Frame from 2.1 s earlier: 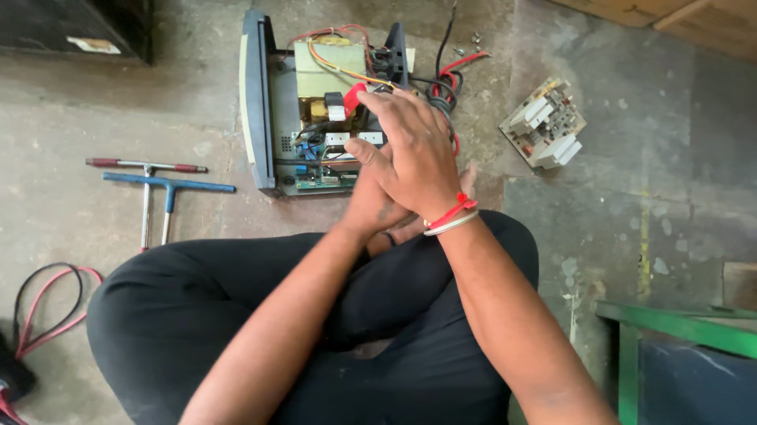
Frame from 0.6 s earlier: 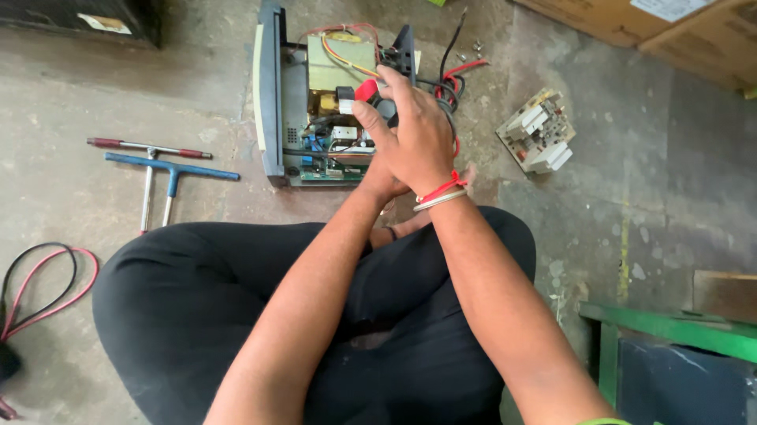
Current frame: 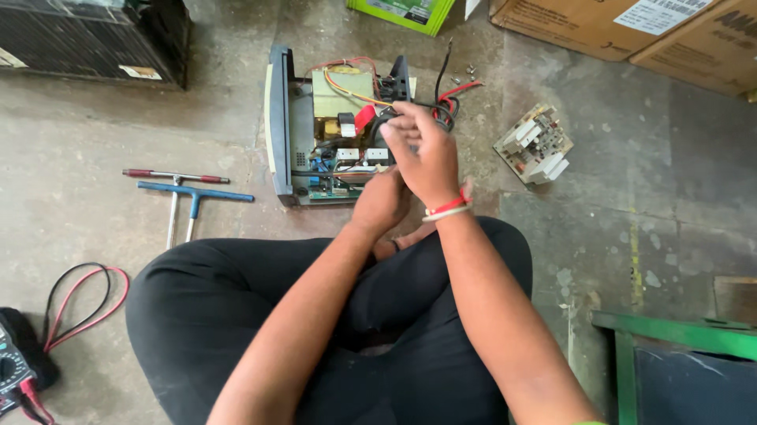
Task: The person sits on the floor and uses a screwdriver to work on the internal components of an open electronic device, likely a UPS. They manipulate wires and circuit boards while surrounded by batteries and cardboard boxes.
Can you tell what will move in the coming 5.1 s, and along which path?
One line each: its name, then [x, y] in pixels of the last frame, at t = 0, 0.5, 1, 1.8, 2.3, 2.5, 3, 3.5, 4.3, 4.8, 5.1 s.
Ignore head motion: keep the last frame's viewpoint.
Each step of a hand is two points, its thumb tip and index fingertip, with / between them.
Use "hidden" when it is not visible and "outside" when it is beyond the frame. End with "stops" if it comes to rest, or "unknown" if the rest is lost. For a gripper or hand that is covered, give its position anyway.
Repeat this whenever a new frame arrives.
screwdriver with green handle and yellow shaft: hidden [344, 162] [335, 164] [320, 163] [313, 154] [313, 155] [306, 145] [307, 128] [303, 117] [297, 122] [295, 121]
left hand: [417, 185]/[416, 177] [328, 180]/[333, 162] [325, 181]/[327, 165] [322, 180]/[320, 160] [312, 169]/[311, 180] [310, 169]/[309, 182] [307, 165]/[305, 164] [305, 139]/[306, 128] [348, 193]/[327, 155] stops
right hand: [383, 129]/[393, 104] [340, 171]/[326, 134] [339, 169]/[318, 124] [320, 166]/[298, 125] [307, 153]/[294, 122] [308, 150]/[296, 118] [303, 144]/[292, 113] [305, 130]/[292, 88] [315, 111]/[310, 72] [311, 117]/[295, 74] [307, 116]/[287, 79]

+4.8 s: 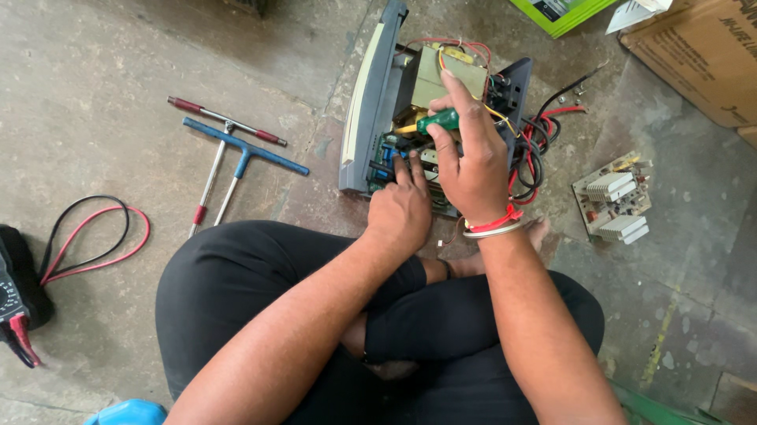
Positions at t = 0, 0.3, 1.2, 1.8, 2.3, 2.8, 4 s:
screwdriver with green handle and yellow shaft: [420, 126] [418, 124] [473, 124] [568, 148] [553, 128] [550, 122] [539, 128]
left hand: [416, 198]/[409, 151] [416, 198]/[409, 152] [424, 212]/[409, 151] [431, 210]/[414, 149] [426, 222]/[415, 154] [407, 236]/[393, 171] [410, 240]/[393, 179]
right hand: [435, 123]/[448, 72] [431, 121]/[435, 74] [481, 115]/[505, 71] [574, 143]/[591, 118] [559, 128]/[570, 110] [559, 130]/[569, 114] [548, 137]/[561, 122]

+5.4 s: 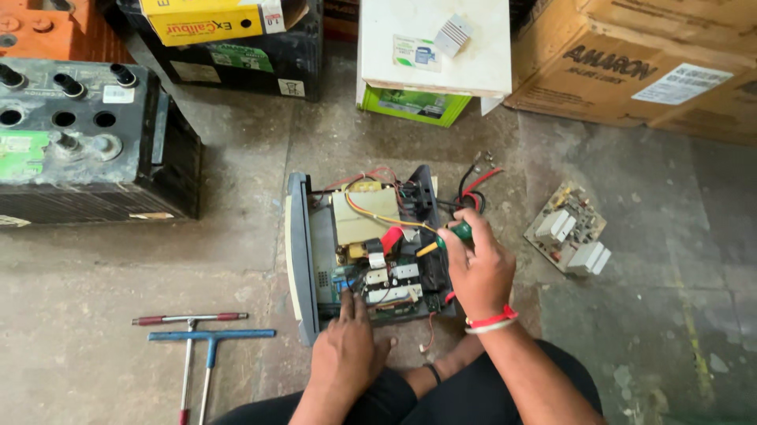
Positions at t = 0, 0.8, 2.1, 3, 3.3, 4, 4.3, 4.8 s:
left hand: [390, 343]/[355, 292] [387, 358]/[356, 303] [386, 363]/[355, 312] [389, 364]/[356, 312] [390, 364]/[356, 313] [392, 362]/[356, 311] [391, 356]/[355, 306] [389, 344]/[358, 292]
right hand: [444, 230]/[459, 215] [451, 252]/[453, 225] [453, 253]/[455, 231] [454, 254]/[456, 232] [448, 261]/[447, 238] [448, 252]/[448, 233] [446, 247]/[450, 229] [446, 241]/[455, 231]

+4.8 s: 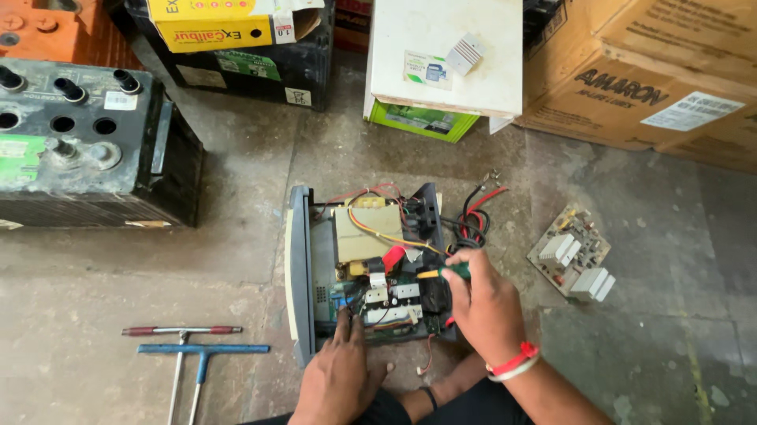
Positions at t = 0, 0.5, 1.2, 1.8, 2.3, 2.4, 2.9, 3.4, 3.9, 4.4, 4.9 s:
screwdriver with green handle and yellow shaft: [439, 273] [450, 280] [418, 284] [408, 278] [410, 281] [414, 281] [422, 326] [544, 277] [333, 304] [329, 301] [342, 329]
left hand: [383, 370]/[354, 313] [376, 350]/[345, 302] [366, 372]/[336, 308] [372, 380]/[340, 309] [369, 378]/[340, 311] [368, 376]/[341, 313] [299, 364]/[253, 301] [281, 321]/[301, 315] [289, 315]/[314, 298] [288, 319]/[312, 296] [319, 360]/[342, 346]
right hand: [448, 269]/[458, 260] [463, 272]/[477, 238] [433, 287]/[435, 255] [426, 280]/[420, 250] [420, 283]/[426, 262] [422, 277]/[432, 257] [471, 324]/[496, 301] [592, 259]/[586, 253] [418, 336]/[412, 323] [426, 333]/[414, 324] [407, 355]/[374, 384]

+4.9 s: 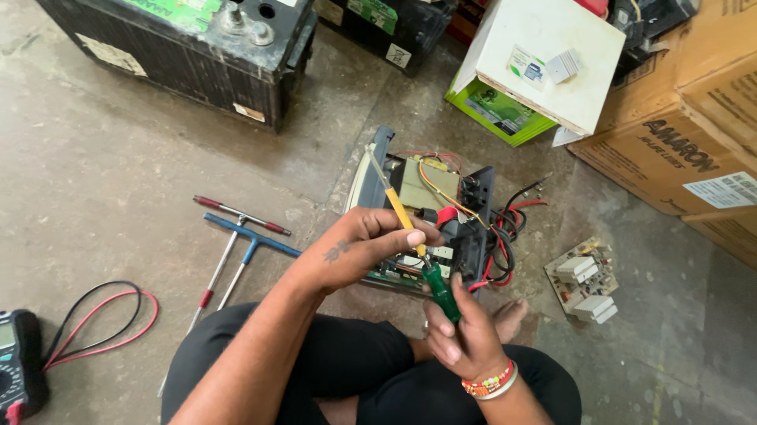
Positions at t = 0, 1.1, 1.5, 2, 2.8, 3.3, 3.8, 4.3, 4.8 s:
screwdriver with green handle and yellow shaft: [416, 240] [345, 298] [330, 292] stops
blue T-handle socket wrench: [250, 251] [242, 239] [384, 175] [552, 209] [522, 200] [522, 200] [524, 220] [514, 233] [529, 206]
left hand: [420, 238]/[433, 239] [244, 249]/[234, 256] [381, 197]/[372, 176] [542, 223]/[553, 202] [511, 213]/[513, 202] [510, 214]/[517, 200] [505, 227]/[522, 212] [518, 243]/[519, 236] [528, 194]/[517, 207]
right hand: [462, 279]/[428, 292] [375, 328]/[378, 305] [486, 254]/[473, 226] [621, 268]/[620, 215] [534, 276]/[529, 251] [551, 299]/[544, 281] [563, 267]/[567, 248] [573, 263]/[569, 253] [555, 271]/[557, 244]

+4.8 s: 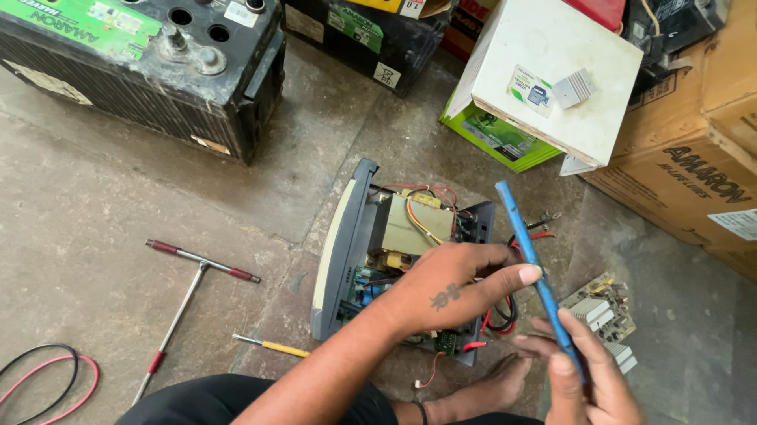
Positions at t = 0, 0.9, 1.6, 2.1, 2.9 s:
blue T-handle socket wrench: [532, 276] [541, 275] [536, 295] [535, 287] [527, 298]
left hand: [533, 276]/[518, 280] [550, 294]/[539, 286] [518, 307]/[528, 289] [512, 303]/[516, 287] [464, 270]/[466, 253]
right hand: [563, 357]/[564, 317] [594, 349]/[592, 319] [572, 319]/[569, 257] [573, 291]/[585, 254] [536, 327]/[514, 259]

